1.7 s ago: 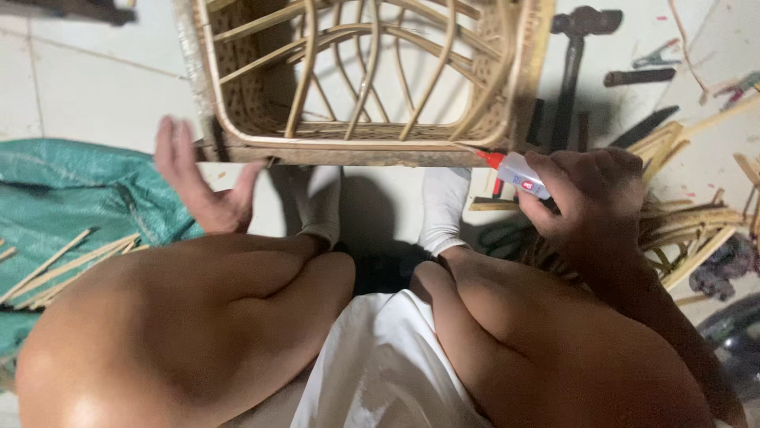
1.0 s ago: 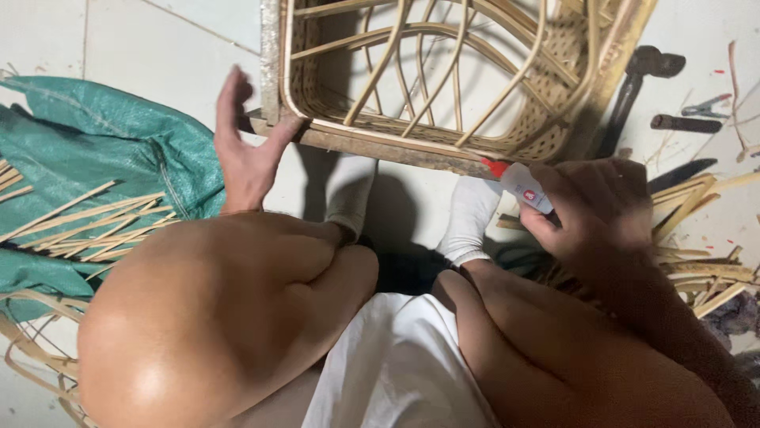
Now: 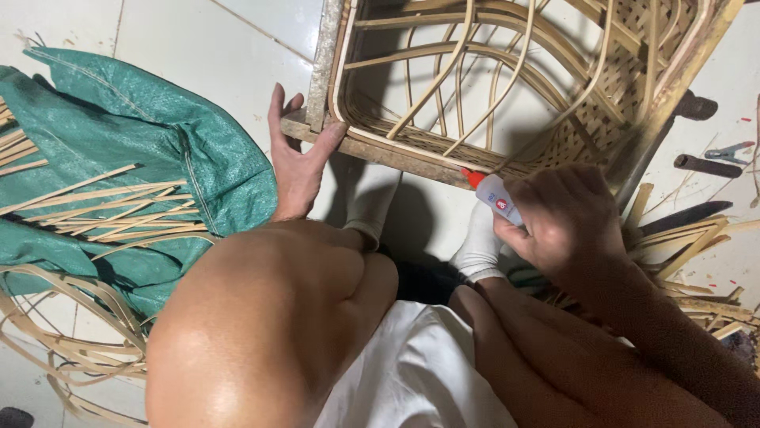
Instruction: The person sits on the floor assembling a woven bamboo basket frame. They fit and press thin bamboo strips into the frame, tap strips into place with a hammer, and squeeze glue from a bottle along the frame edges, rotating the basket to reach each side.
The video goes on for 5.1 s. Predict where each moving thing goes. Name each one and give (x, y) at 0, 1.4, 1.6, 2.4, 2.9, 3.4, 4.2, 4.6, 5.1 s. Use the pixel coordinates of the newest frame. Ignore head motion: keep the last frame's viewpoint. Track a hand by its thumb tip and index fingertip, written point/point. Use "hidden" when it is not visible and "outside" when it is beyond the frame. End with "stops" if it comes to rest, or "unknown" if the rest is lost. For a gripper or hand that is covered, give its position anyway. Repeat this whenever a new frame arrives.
glue bottle with red nozzle: (496, 197) (418, 165) (419, 159) (352, 8) outside outside outside outside outside
woven bamboo basket in wooden frame: (505, 77) (511, 59) (513, 54) (517, 50) (520, 45) (510, 41) (496, 46) (503, 43) (503, 41)
left hand: (341, 129)/(276, 85) (340, 129)/(287, 82) (339, 130)/(288, 82) (332, 108)/(323, 80) (333, 111)/(323, 80) (331, 114)/(322, 82) (321, 109)/(315, 74) (366, 71)/outside (362, 70)/outside
right hand: (496, 222)/(513, 195) (420, 189)/(434, 158) (427, 182)/(432, 145) outside outside outside outside outside outside

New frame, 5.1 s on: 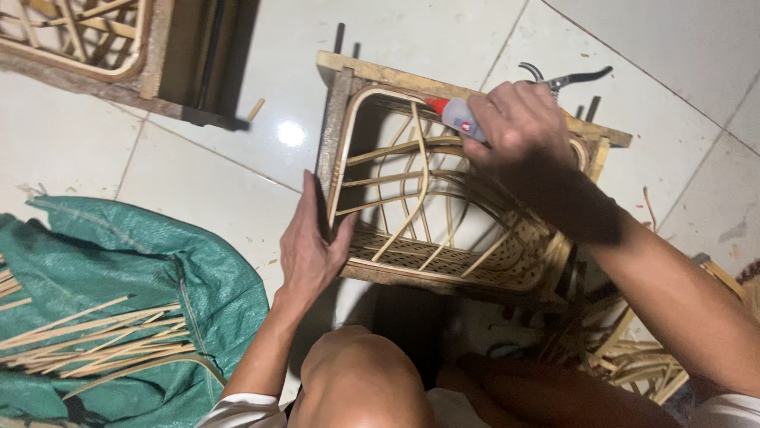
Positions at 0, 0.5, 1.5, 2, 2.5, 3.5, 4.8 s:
glue bottle with red nozzle: (461, 117) (524, 136) (589, 158) (659, 193) (650, 188) (603, 250) (601, 359)
woven bamboo basket in wooden frame: (451, 188) (452, 192) (450, 200) (444, 204) stops
left hand: (353, 218)/(303, 170) (354, 221)/(303, 171) (348, 221)/(303, 174) (338, 225)/(296, 179) (334, 224)/(295, 178) (328, 224)/(291, 178) (335, 227)/(303, 194)
right hand: (476, 123)/(478, 109) (511, 155)/(527, 127) (562, 168)/(580, 152) (628, 196)/(645, 184) (615, 191)/(634, 179) (581, 238)/(552, 244) (567, 347)/(556, 333)

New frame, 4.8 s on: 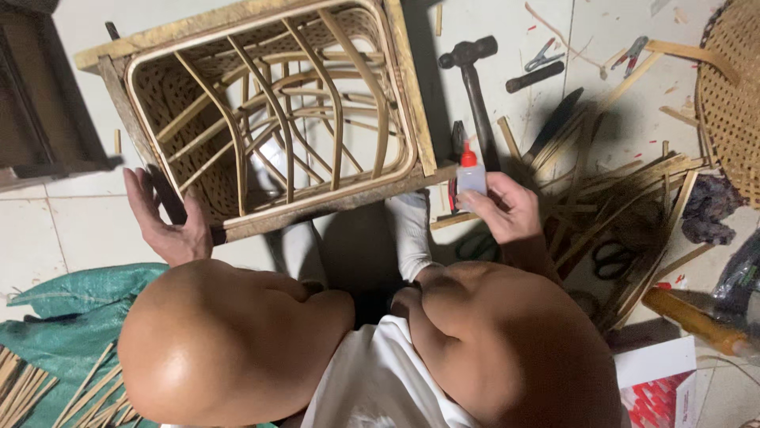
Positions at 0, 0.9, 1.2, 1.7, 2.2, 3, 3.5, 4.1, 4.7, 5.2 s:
glue bottle with red nozzle: (470, 182) (595, 85) (582, 83) (581, 57) (581, 57) (581, 57) (581, 57) (607, 83) outside outside
woven bamboo basket in wooden frame: (271, 117) (289, 106) (289, 106) (289, 106) (278, 80) (262, 62) (268, 62) (258, 101) (209, 23) (156, 30)
left hand: (189, 190)/(124, 171) (251, 282)/(215, 258) (264, 268)/(237, 242) (293, 295)/(285, 266) (210, 195)/(193, 187) (213, 166)/(178, 160) (214, 170)/(181, 163) (191, 208)/(163, 197) (208, 158)/(174, 151) (211, 155)/(174, 148)
right hand: (471, 194)/(464, 187) (570, 76)/(594, 72) (552, 82)/(592, 67) (503, 154)/(524, 129) (465, 155)/(470, 106) (472, 141)/(472, 98) (462, 144)/(468, 109) (590, 97)/(607, 91) outside outside

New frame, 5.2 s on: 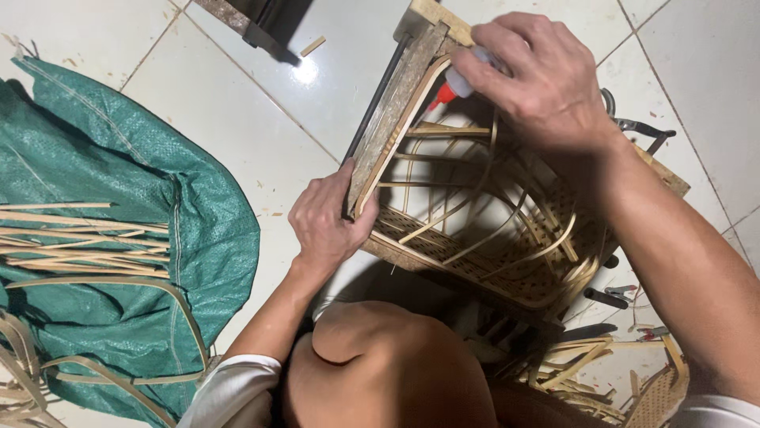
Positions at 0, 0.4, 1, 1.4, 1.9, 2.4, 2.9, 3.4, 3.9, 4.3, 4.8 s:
glue bottle with red nozzle: (463, 78) (452, 65) (461, 56) (405, 131) (393, 151) (418, 134) (712, 316) (556, 331) (576, 282) (576, 273) (623, 366)
woven bamboo basket in wooden frame: (499, 184) (504, 184) (499, 180) (497, 187) (494, 186) (496, 189) (480, 209) (469, 206) (476, 208) (476, 206) (483, 198)
left hand: (369, 192)/(348, 160) (368, 192)/(347, 162) (367, 191)/(344, 160) (370, 190)/(348, 159) (377, 189)/(351, 153) (376, 191)/(348, 153) (342, 199)/(318, 167) (269, 177)/(285, 156) (264, 171)/(285, 153) (266, 170)/(283, 151) (203, 140)/(237, 134)
right hand: (478, 60)/(463, 53) (467, 61)/(460, 48) (466, 61)/(468, 42) (412, 122)/(409, 108) (402, 136)/(396, 125) (434, 116)/(433, 102) (668, 298)/(688, 290) (526, 322)/(527, 311) (557, 264)/(536, 256) (557, 255)/(536, 251) (592, 334)/(604, 345)

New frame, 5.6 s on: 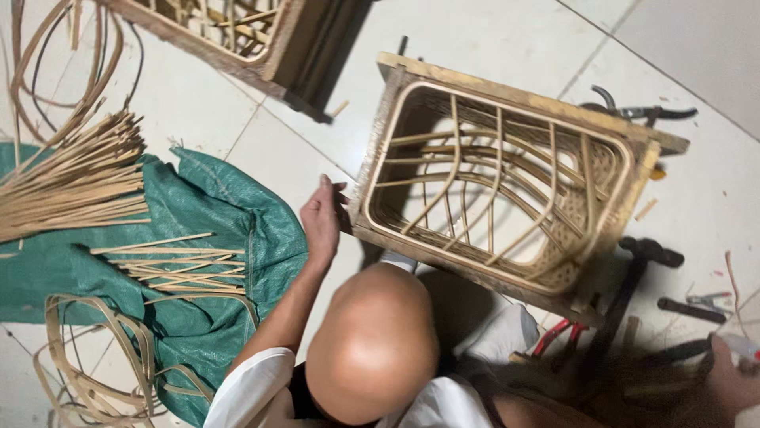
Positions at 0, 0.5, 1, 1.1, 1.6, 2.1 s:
woven bamboo basket in wooden frame: (499, 190) (499, 190) (483, 174) (484, 177) (475, 171) (462, 165)
woven bamboo basket in wooden frame: (243, 36) (243, 36) (272, 24) (275, 26) (347, 3) outside
left hand: (323, 180)/(346, 190) (234, 84)/(220, 84) (242, 17)/(218, 45) (242, 16)/(221, 42) outside/(284, 6) (332, 165)/(332, 176)
right hand: (721, 341)/outside (617, 306)/(648, 283) (608, 346)/(631, 303) (611, 356)/(636, 310) (606, 363)/(630, 328) (595, 348)/(612, 303)

